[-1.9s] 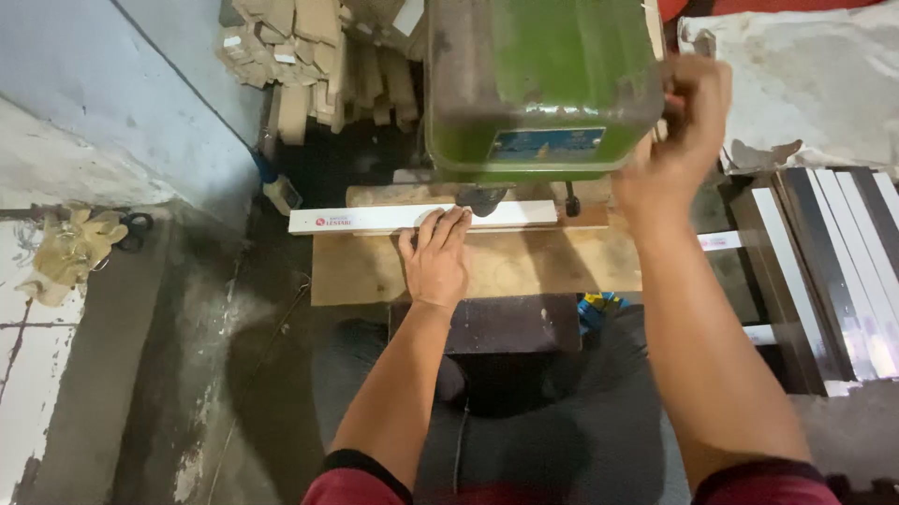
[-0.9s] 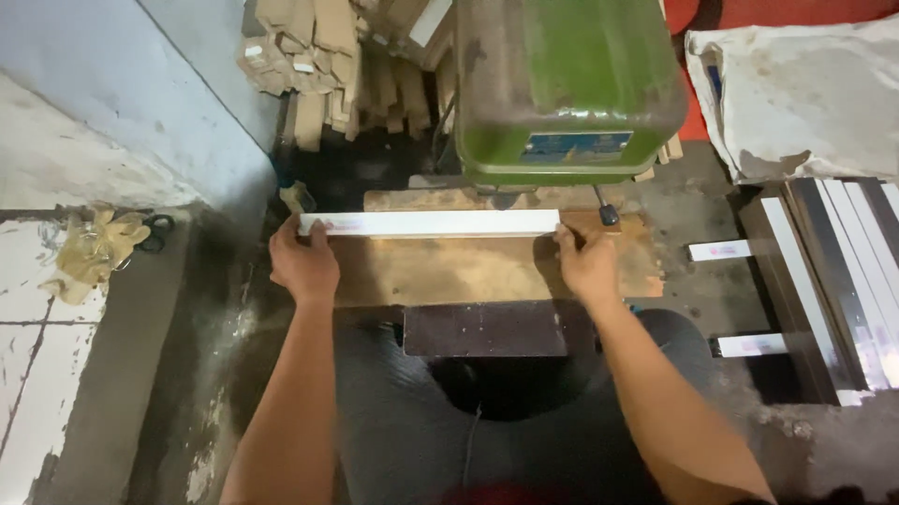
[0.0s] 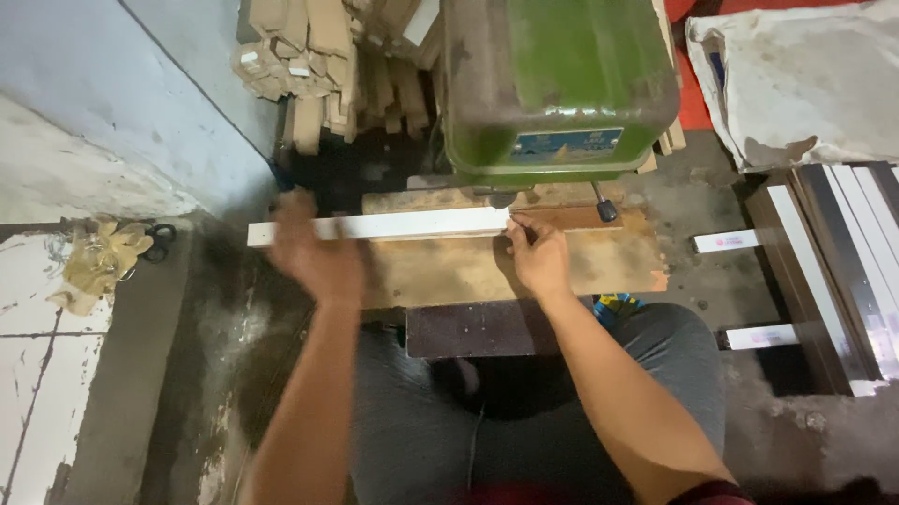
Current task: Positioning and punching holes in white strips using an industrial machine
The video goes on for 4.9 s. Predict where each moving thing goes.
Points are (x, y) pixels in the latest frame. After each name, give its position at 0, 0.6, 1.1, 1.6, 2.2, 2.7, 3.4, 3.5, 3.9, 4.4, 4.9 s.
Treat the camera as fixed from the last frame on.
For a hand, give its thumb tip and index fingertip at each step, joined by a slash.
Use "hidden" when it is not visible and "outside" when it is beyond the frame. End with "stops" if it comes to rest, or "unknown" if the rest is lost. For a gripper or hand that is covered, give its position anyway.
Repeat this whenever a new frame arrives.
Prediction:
machine feed lever with black knobs: (605, 208) (601, 211) (591, 207) (578, 202) (632, 181) (641, 172) (603, 183) (607, 193) (605, 187) (623, 177) (612, 203)
left hand: (337, 220)/(303, 196) (484, 253)/(480, 222) (479, 252)/(479, 220) (481, 253)/(479, 221) (482, 251)/(481, 217) (481, 252)/(481, 217) (479, 250)/(482, 217) (479, 252)/(480, 221) (477, 251)/(481, 219) (478, 249)/(482, 215) (332, 204)/(302, 179)
right hand: (508, 225)/(512, 220) (615, 210)/(600, 240) (592, 158)/(579, 160) (666, 122)/(669, 91) (639, 199)/(636, 182) (643, 180)/(647, 165) (594, 151)/(600, 149) (595, 181)/(601, 169) (597, 198)/(596, 172) (602, 177)/(606, 158) (582, 229)/(565, 219)

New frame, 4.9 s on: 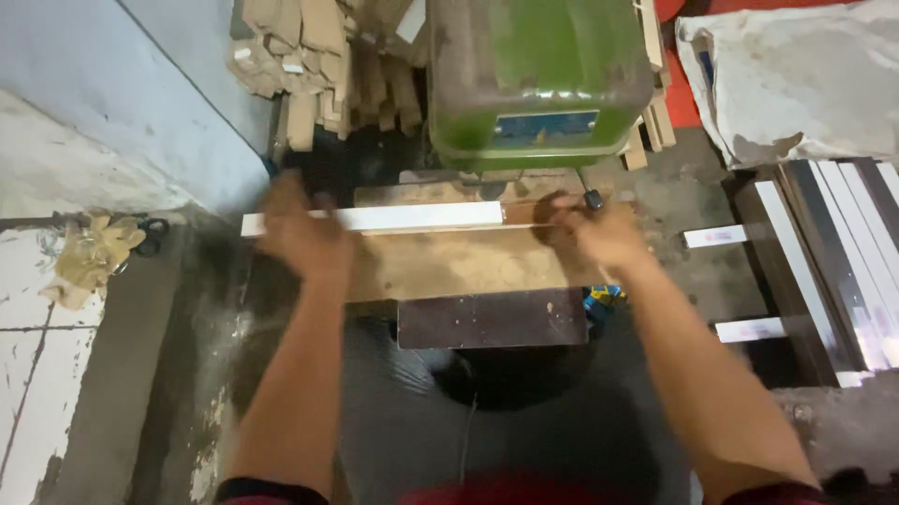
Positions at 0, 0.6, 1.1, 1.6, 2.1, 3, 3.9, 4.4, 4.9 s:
white strip with red logo: (374, 219) (487, 220) (560, 211) (552, 210) (558, 208) (543, 211) (400, 213) stops
left hand: (322, 199)/(291, 174) (380, 238)/(359, 220) (466, 215)/(461, 196) (465, 216)/(461, 200) (464, 217)/(462, 199) (452, 218)/(452, 204) (477, 223)/(469, 198) (475, 214)/(475, 197) (476, 213)/(477, 201)
right hand: (567, 224)/(551, 214) (625, 214)/(626, 216) (692, 201)/(697, 211) (662, 195)/(660, 191) (579, 191)/(593, 195) (660, 217)/(661, 195) (518, 219)/(531, 206) (536, 215)/(544, 200) (574, 191)/(580, 206)

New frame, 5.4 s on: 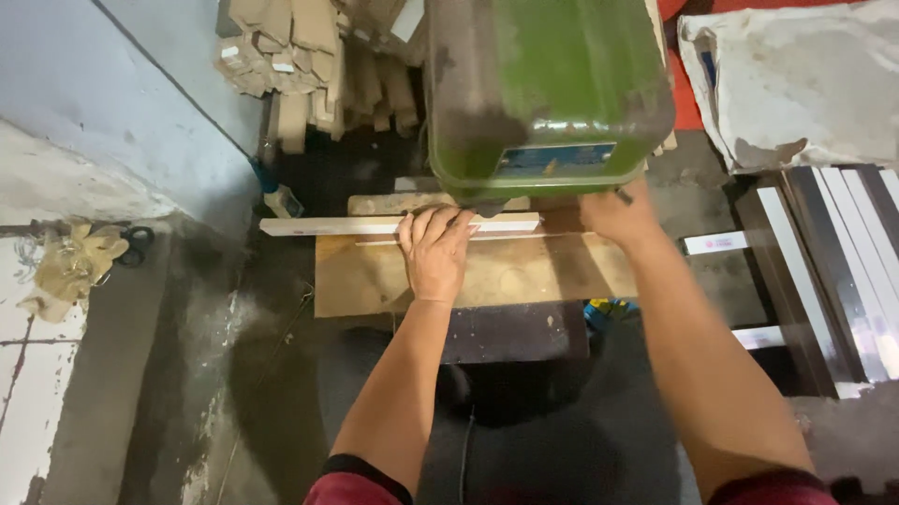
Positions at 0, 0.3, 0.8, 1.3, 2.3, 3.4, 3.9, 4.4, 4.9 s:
white strip with red logo: (399, 224) (397, 225) (392, 232) (403, 282) hidden hidden hidden hidden hidden
machine feed lever with black knobs: (622, 196) (599, 215) stops
left hand: (473, 227)/(471, 215) (471, 222)/(473, 213) (456, 234)/(471, 218) (524, 321)/(535, 312) outside outside (805, 348)/(799, 329) (772, 335)/(768, 326) (776, 342)/(772, 334)
right hand: (592, 181)/(594, 193) (618, 191)/(610, 224) (577, 252)/(572, 239) (543, 331)/(553, 319) outside outside (816, 394)/(816, 396) (831, 380)/(830, 396) (843, 384)/(823, 382)

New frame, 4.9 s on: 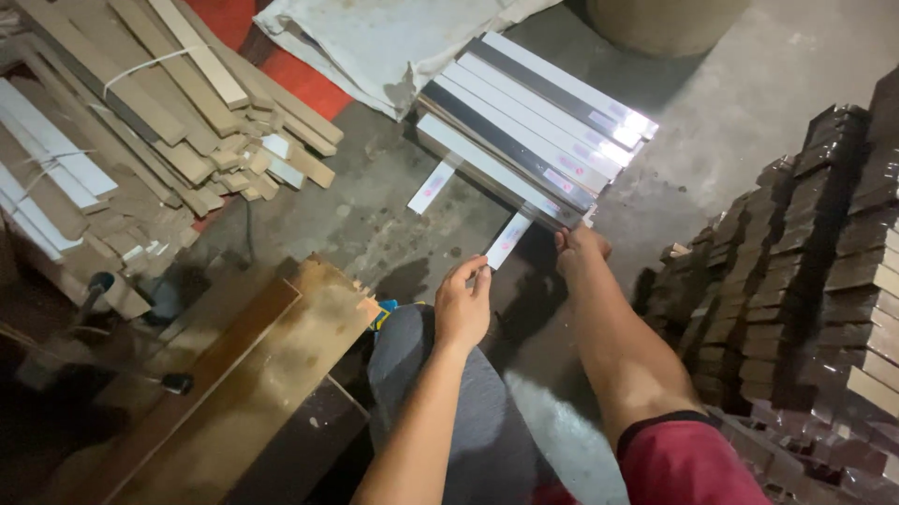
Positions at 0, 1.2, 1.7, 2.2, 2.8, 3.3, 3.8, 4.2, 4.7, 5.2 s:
white strip with red logo: (499, 171) (515, 186) (495, 215) (424, 335) (288, 407) (199, 397) (182, 390) (170, 400) stops
left hand: (485, 268)/(484, 258) (483, 269)/(483, 262) (487, 272)/(474, 260) (391, 407)/(395, 358) outside outside outside outside outside (157, 444)/(153, 430)
right hand: (580, 222)/(572, 229) (597, 236)/(587, 242) (546, 271)/(543, 271) (440, 354)/(438, 328) (352, 289)/(391, 252) (307, 284)/(314, 275) (294, 279)/(295, 268) (288, 290)/(292, 280) (286, 285)/(292, 273) (171, 379)/(180, 374)

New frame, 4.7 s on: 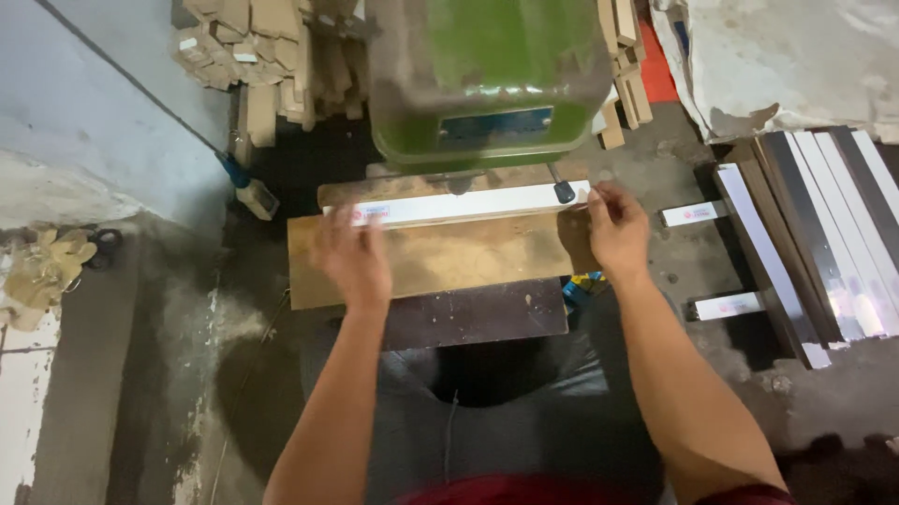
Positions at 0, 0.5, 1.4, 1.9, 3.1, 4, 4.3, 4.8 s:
white strip with red logo: (457, 205) (454, 205) (457, 204) (457, 204) (459, 204) (461, 202) (492, 202) (520, 200)
machine feed lever with black knobs: (563, 189) (554, 188) (533, 182) (583, 163) (562, 191) (573, 185) stops
left hand: (378, 219)/(364, 201) (440, 223)/(440, 212) (438, 222)/(439, 208) (439, 221)/(437, 206) (437, 218)/(439, 206) (348, 216)/(326, 223) (360, 222)/(355, 224) (392, 213)/(389, 212)
right hand: (598, 192)/(601, 188) (563, 188)/(550, 190) (610, 110)/(600, 46) (594, 187)/(589, 159) (598, 31)/(595, 31) (591, 193)/(595, 192) (631, 193)/(629, 191) (656, 188)/(651, 193)

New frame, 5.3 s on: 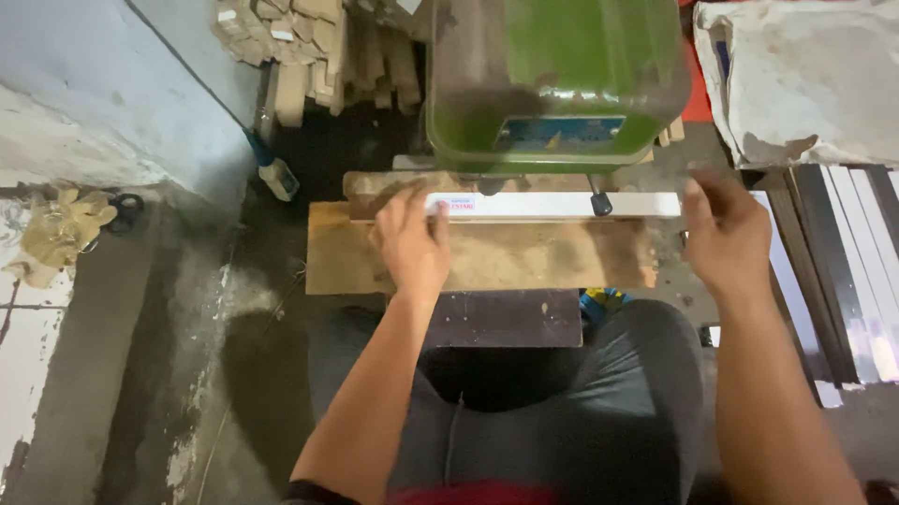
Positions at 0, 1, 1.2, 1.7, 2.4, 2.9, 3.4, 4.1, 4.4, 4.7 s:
white strip with red logo: (553, 205) (544, 204) (543, 204) (546, 201) (545, 201) (547, 202) (540, 202) (595, 210) stops
machine feed lever with black knobs: (600, 202) (603, 204) (574, 192) (629, 173) (651, 157) (626, 171) (598, 198) stops
left hand: (442, 206)/(429, 186) (466, 217)/(468, 204) (463, 217)/(466, 203) (465, 216)/(462, 201) (466, 218)/(462, 203) (462, 219)/(462, 201) (429, 202)/(417, 192) (461, 214)/(464, 204) (464, 205)/(468, 198) (464, 206)/(467, 200)
right hand: (691, 188)/(693, 177) (629, 62)/(626, 22) (665, 113)/(653, 85) (632, 194)/(634, 175) (646, 159)/(647, 146) (643, 51)/(646, 26) (671, 188)/(676, 175) (728, 208)/(722, 209) (726, 207)/(719, 208) (729, 203)/(738, 202)

